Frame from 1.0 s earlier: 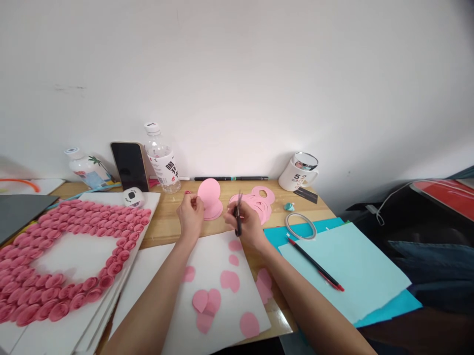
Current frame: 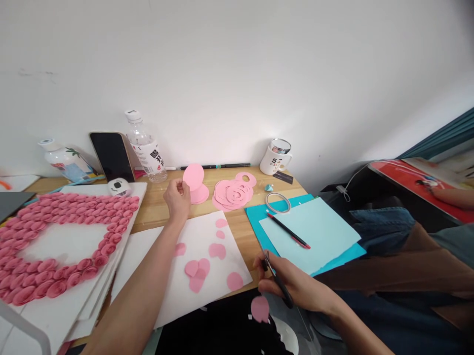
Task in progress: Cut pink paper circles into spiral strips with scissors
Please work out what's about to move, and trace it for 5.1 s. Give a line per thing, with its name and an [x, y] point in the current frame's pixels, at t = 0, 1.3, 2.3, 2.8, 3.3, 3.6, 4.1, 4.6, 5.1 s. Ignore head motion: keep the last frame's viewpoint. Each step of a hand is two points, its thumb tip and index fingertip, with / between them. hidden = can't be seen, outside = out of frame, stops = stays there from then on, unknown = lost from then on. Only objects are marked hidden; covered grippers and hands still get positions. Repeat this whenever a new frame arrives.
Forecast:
black-handled scissors: [276, 278] [233, 252] [207, 270] [229, 259] [223, 188] [220, 193] [208, 200] stops
lobed pink paper scrap: [260, 309] [246, 326] [246, 326] [246, 326] hidden hidden hidden hidden hidden
teardrop pink paper scrap: [196, 284] [196, 284] [182, 313] [181, 318] hidden hidden hidden hidden hidden
left hand: [184, 184]/[185, 184] [184, 182]/[184, 182] [184, 181]/[184, 181] [189, 183]/[186, 184] [194, 181]/[191, 184] [201, 185]/[199, 194] [199, 183]/[196, 191] [204, 187]/[200, 197] [204, 188]/[201, 197]
right hand: [261, 283]/[260, 276] [220, 266]/[214, 253] [197, 284]/[191, 273] [214, 263]/[214, 257] [210, 187]/[216, 182] [206, 195]/[211, 192] [197, 206]/[200, 200] [199, 202]/[204, 201] [199, 203]/[206, 203]

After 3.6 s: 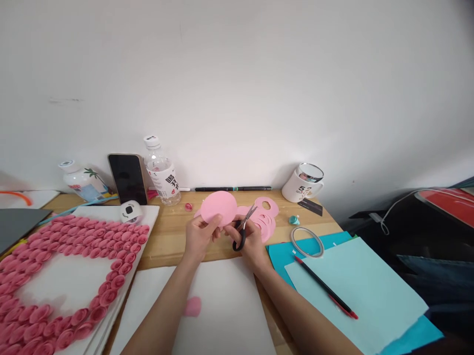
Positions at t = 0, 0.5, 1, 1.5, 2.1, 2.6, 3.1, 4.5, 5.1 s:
black-handled scissors: [242, 228] [229, 237] [232, 236] stops
right hand: [227, 230]/[231, 224] [216, 247]/[219, 235] [219, 243]/[224, 237] [219, 244]/[225, 239] [219, 244]/[224, 239] [220, 243]/[226, 236] [221, 243]/[224, 238] [223, 240]/[225, 235] [220, 243]/[225, 238]

